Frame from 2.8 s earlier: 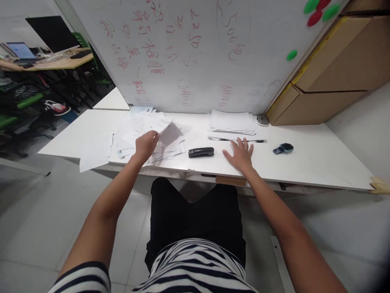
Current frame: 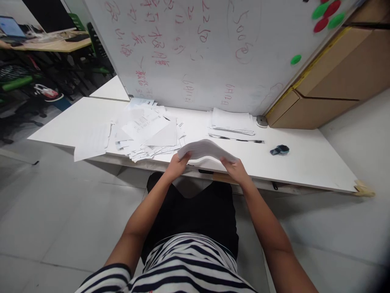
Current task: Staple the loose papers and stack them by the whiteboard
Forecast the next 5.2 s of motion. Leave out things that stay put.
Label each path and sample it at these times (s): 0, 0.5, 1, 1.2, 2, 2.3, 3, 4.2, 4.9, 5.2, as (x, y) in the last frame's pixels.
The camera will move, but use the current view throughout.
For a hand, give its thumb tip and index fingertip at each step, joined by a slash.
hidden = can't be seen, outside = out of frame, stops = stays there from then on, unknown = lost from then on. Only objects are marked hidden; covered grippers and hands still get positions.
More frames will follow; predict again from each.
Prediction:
paper set with dense text: (207, 151) (207, 152) (226, 154) (247, 163) (237, 170) (237, 169) (229, 170) (228, 172) (226, 171) (224, 172)
left hand: (190, 152)/(192, 150) (189, 151)/(190, 155) (195, 148)/(194, 141) (205, 148)/(204, 140) (209, 151)/(205, 145) (209, 152)/(205, 146) (209, 151)/(206, 146) (220, 141)/(216, 137) (217, 134)/(216, 133) (201, 132)/(203, 130)
right hand: (221, 157)/(217, 154) (221, 158)/(218, 163) (240, 169)/(240, 175) (257, 179)/(255, 178) (254, 179)/(252, 175) (253, 179)/(251, 175) (246, 176)/(243, 174) (245, 178)/(243, 176) (244, 177)/(241, 175) (244, 180)/(241, 177)

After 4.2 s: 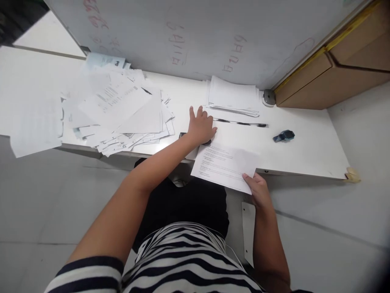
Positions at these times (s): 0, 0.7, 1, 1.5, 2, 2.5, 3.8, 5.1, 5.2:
paper set with dense text: (224, 166) (223, 167) (222, 170) (247, 182) (233, 173) (232, 173) (240, 92) (235, 99) (235, 99)
left hand: (218, 129)/(213, 122) (216, 121)/(214, 119) (196, 120)/(197, 117) (192, 144)/(190, 137) (192, 144)/(191, 139) (192, 145)/(189, 140) (196, 144)/(190, 137) (197, 143)/(192, 136) (195, 140)/(192, 133)
right hand: (244, 175)/(241, 170) (244, 175)/(239, 170) (244, 180)/(240, 173) (273, 193)/(268, 184) (257, 182)/(254, 174) (256, 183)/(253, 175) (252, 96)/(252, 97) (219, 138)/(222, 125) (220, 137)/(222, 126)

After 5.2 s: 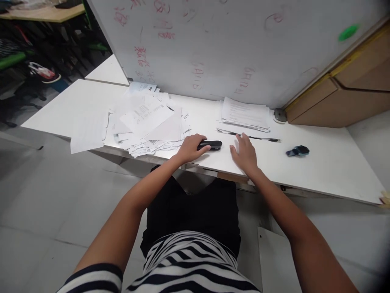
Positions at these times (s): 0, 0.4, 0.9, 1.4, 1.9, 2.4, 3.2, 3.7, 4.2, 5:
printed form set with QR code: (145, 113) (155, 113) (154, 112) (148, 104) (218, 157) (241, 183) (222, 154) (224, 157) (225, 159) (239, 161)
left hand: (209, 147)/(207, 141) (168, 123)/(156, 113) (153, 121)/(150, 122) (148, 117)/(147, 118) (206, 171)/(211, 172) (220, 193)/(223, 179) (201, 156)/(200, 150) (206, 154)/(204, 149) (206, 156)/(205, 153) (204, 154)/(204, 150)
right hand: (232, 147)/(234, 137) (235, 146)/(232, 142) (235, 146)/(233, 142) (235, 146)/(232, 143) (267, 161)/(243, 152) (256, 189)/(249, 183) (234, 161)/(232, 155) (235, 161)/(233, 157) (238, 164)/(234, 160) (248, 172)/(246, 168)

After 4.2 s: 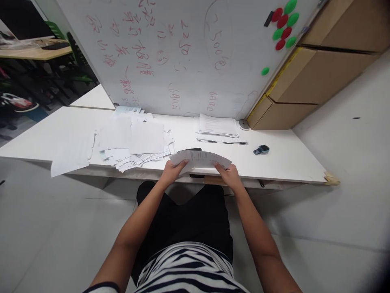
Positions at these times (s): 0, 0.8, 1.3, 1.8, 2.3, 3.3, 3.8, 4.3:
printed form set with QR code: (200, 159) (212, 159) (226, 173) (221, 174) stops
left hand: (187, 161)/(186, 159) (185, 159)/(186, 156) (192, 155)/(191, 150) (194, 157)/(191, 152) (194, 158)/(192, 152) (195, 158)/(194, 151) (203, 141)/(201, 141) (208, 143)/(204, 142)
right hand: (214, 163)/(212, 162) (223, 169)/(222, 167) (238, 180)/(237, 181) (234, 179)/(232, 179) (232, 178)/(230, 176) stops

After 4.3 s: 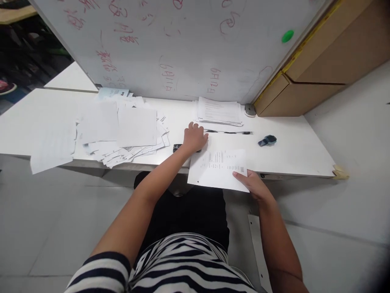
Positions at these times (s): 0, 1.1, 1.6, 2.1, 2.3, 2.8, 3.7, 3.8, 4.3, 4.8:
printed form set with QR code: (218, 168) (218, 172) (230, 179) (218, 178) (219, 179) (219, 177) (216, 109) (217, 109) (219, 110) (219, 111)
left hand: (206, 134)/(203, 133) (191, 154)/(191, 140) (189, 151)/(186, 146) (184, 150)/(186, 145) (185, 151)/(186, 145) (186, 150)/(186, 145) (188, 148)/(182, 143) stops
right hand: (233, 172)/(230, 172) (233, 176)/(230, 173) (249, 188)/(246, 184) (236, 185)/(233, 180) (236, 186)/(233, 181) (234, 185)/(233, 180) (226, 112)/(228, 110) (226, 112)/(228, 110) (233, 111)/(239, 108) (219, 133)/(225, 121)

